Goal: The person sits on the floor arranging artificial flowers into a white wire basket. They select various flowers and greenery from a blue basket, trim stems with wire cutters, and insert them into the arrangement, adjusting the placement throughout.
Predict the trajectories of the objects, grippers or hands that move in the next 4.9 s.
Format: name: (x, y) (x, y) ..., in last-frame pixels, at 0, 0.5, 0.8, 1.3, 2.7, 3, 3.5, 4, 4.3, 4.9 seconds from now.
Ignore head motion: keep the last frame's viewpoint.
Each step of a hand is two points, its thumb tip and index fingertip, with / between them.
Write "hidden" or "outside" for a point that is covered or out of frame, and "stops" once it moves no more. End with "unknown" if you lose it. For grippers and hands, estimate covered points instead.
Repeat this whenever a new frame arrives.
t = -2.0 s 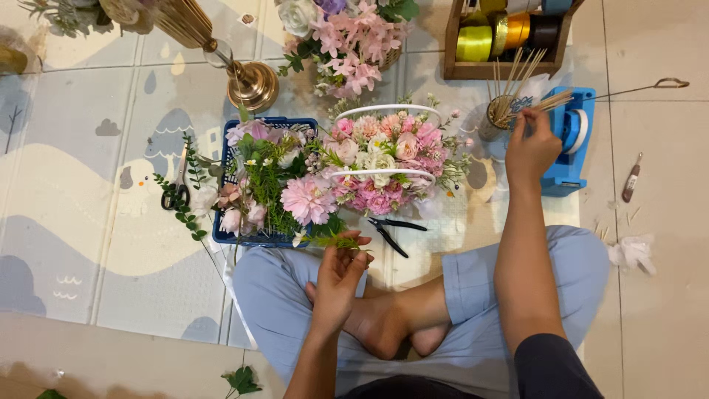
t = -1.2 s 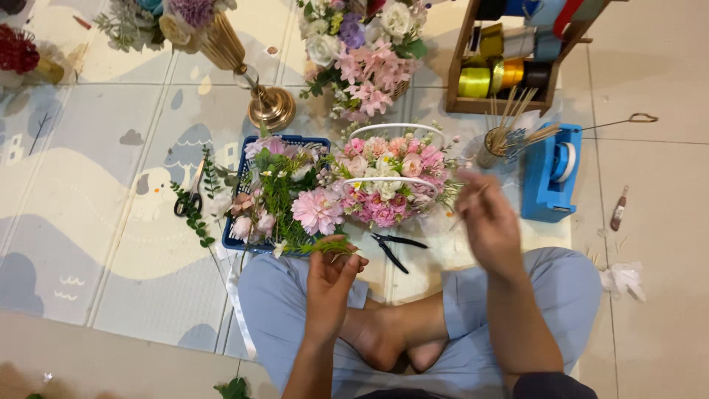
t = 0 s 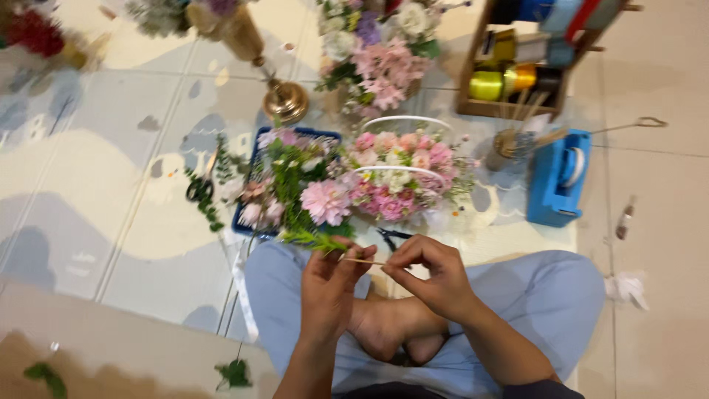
green sprig with white flower: (312, 241) (309, 236) (303, 243) (306, 245) (326, 240) (337, 243) (357, 250) (324, 243) (352, 234) (329, 240)
wooden skewer: (366, 262) (360, 262) (368, 269) (367, 266) (371, 278) (381, 281) (390, 298) (368, 269) (374, 276) (367, 270)
left hand: (353, 254)/(348, 247) (342, 259)/(345, 246) (343, 260)/(344, 248) (342, 260)/(343, 252) (358, 268)/(363, 265) (368, 271)/(375, 272) (380, 289)/(385, 290) (352, 262)/(358, 263) (370, 263)/(375, 268) (353, 264)/(358, 263)
right hand: (387, 270)/(397, 268) (393, 271)/(369, 260) (385, 277)/(370, 266) (383, 275)/(367, 264) (383, 285)/(378, 278) (394, 289)/(383, 292) (404, 307)/(406, 322) (381, 272)/(373, 267) (391, 280)/(388, 289) (387, 285)/(371, 271)

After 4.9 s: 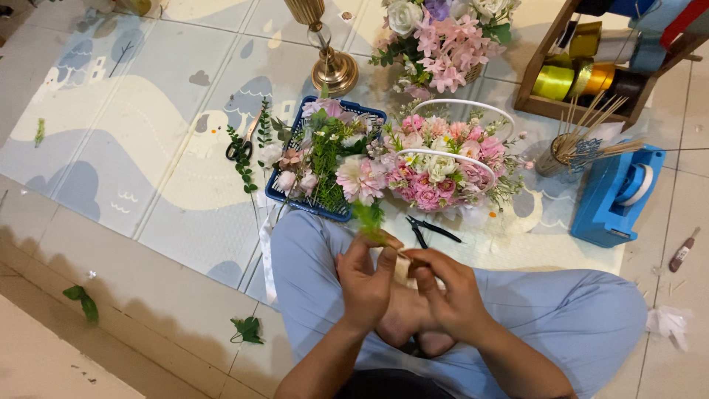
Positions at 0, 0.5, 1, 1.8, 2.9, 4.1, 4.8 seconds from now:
green sprig with white flower: (369, 217) (412, 228) (409, 220) (448, 229) (702, 188) (556, 166) (520, 203)
wooden skewer: (403, 255) (418, 275) hidden hidden (583, 224) hidden hidden
white-handled basket of pink flowers: (448, 161) (448, 161) (448, 161) (448, 161) (471, 163) (449, 201) (430, 189)
left hand: (391, 246)/(396, 246) (416, 262)/(419, 275) (398, 240)/(398, 241) (419, 249)/(424, 259) (453, 109)/(478, 106) (458, 157)/(467, 155) (465, 214)/(441, 176)
right hand: (422, 273)/(405, 257) (419, 292)/(431, 302) (398, 256)/(383, 249) (421, 251)/(423, 245) (622, 195)/(622, 197) (530, 191)/(529, 187) (443, 231)/(442, 218)

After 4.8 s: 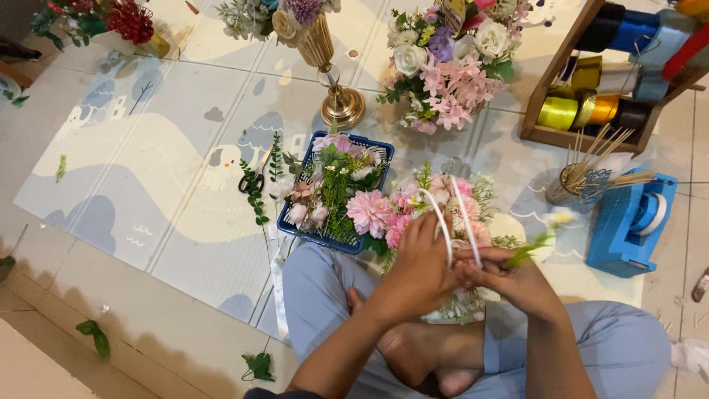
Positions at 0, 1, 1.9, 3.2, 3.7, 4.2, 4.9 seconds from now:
green sprig with white flower: (534, 243) (636, 272) (565, 259) (674, 258) (577, 235) (600, 236) (590, 254)
white-handled basket of pink flowers: (443, 227) (520, 214) (506, 223) (484, 221) (480, 220) (467, 230) (465, 229)
black wire cutters: hidden (438, 259) (414, 188) (406, 197) stops
left hand: (481, 261)/(453, 217) (448, 273)/(418, 246) (428, 204)/(422, 193) (436, 265)/(424, 252) (437, 271)/(430, 249) (404, 281)/(407, 271) (447, 297)/(415, 266)
right hand: (458, 270)/(456, 256) (531, 237)/(531, 243) (484, 242)/(481, 247) (621, 235)/(603, 221) (533, 254)/(538, 235) (567, 248)/(560, 237) (550, 238)/(533, 233)

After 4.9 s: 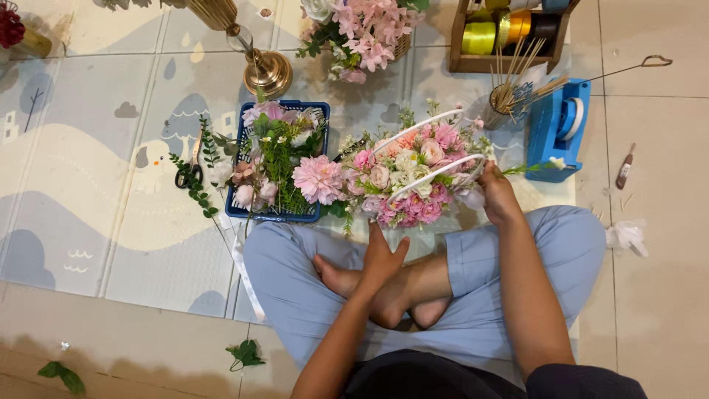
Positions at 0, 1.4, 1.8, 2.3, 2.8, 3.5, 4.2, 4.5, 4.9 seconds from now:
green sprig with white flower: (528, 167) (508, 151) (496, 145) (485, 150) (488, 142) (487, 163) (517, 184) (528, 192) (497, 179)
white-handled basket of pink flowers: (415, 172) (412, 169) (411, 166) (395, 174) (402, 173) (407, 172) (421, 163) stops
left hand: (408, 238)/(374, 218) (359, 207)/(358, 203) (392, 223)/(376, 207) (339, 210)/(330, 209) (327, 212)/(346, 206) (330, 216)/(347, 206) (347, 187)/(352, 188) (354, 195)/(362, 194) (378, 203)/(396, 207)
right hand: (491, 161)/(477, 161) (476, 179)/(474, 171) (473, 155)/(463, 159) (450, 166)/(447, 169) (453, 149)/(448, 148) (460, 158)/(455, 156) (470, 173)/(469, 172) (497, 187)/(491, 178) (491, 194)/(483, 191)

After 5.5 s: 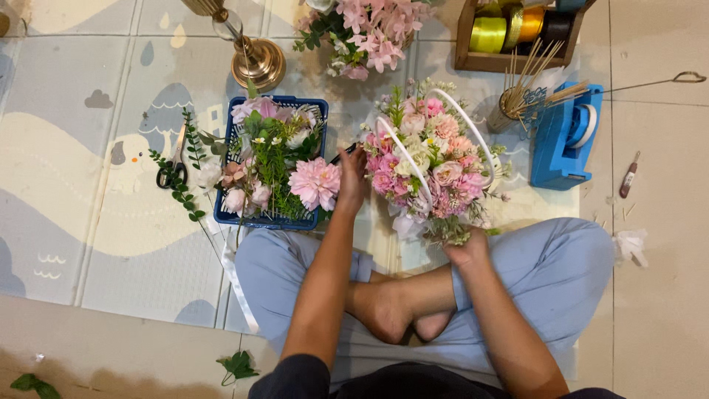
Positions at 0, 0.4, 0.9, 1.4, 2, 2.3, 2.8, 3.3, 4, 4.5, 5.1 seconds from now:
green sprig with white flower: (492, 232) (508, 222) (526, 217) (517, 215) (543, 218) (527, 217) (516, 222) (515, 228) (504, 225) (506, 224) (500, 217)
white-handled basket of pink flowers: (430, 161) (429, 158) (430, 175) (417, 174) stops
left hand: (336, 150)/(360, 145) (352, 151)/(361, 152) (355, 203)/(364, 194) (352, 216)/(349, 209) (359, 214)/(353, 206) (357, 211)/(351, 205) (341, 221)/(346, 202) (359, 235)/(360, 225) (360, 223)/(378, 221) (363, 225)/(378, 217) (349, 228)/(356, 219)
right hand: (460, 220)/(450, 215) (479, 208)/(471, 200) (498, 202)/(490, 197) (491, 201)/(479, 190) (514, 203)/(507, 191) (496, 204)/(488, 197) (483, 210)/(475, 204) (483, 215)/(473, 213) (470, 213)/(460, 203) (474, 218)/(465, 210) (471, 212)/(462, 207)

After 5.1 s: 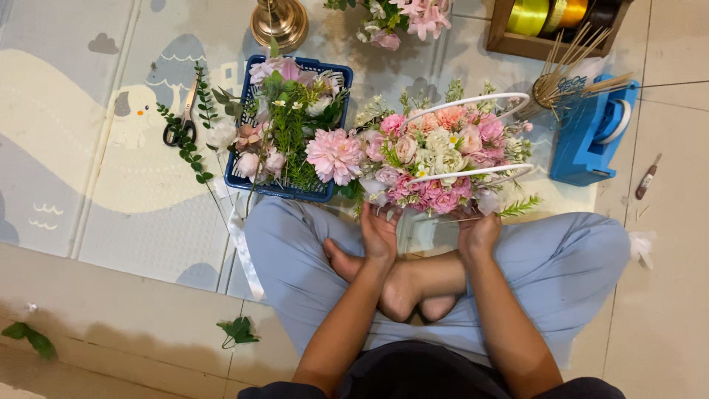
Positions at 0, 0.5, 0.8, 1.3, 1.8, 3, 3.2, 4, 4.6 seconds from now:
green sprig with white flower: (518, 207) (519, 211) (530, 213) (559, 216) (676, 200) (573, 92) (578, 107) (479, 178) (441, 210)
wooden skewer: (462, 219) (464, 218) (468, 214) hidden hidden hidden (545, 204) hidden hidden
left hand: (366, 205)/(373, 196) (382, 207)/(380, 197) (380, 206)/(377, 196) (377, 204)/(364, 192) (373, 205)/(363, 195) (378, 203)/(360, 194) (390, 204)/(375, 194) (489, 211)/(483, 209) (475, 228)/(451, 220)
right hand: (489, 200)/(480, 194) (490, 201)/(486, 190) (506, 201)/(501, 191) (522, 201)/(532, 196) (622, 170)/(625, 160) (570, 143)/(564, 120) (560, 168)/(556, 150) (486, 226)/(492, 217) (475, 232)/(479, 225)

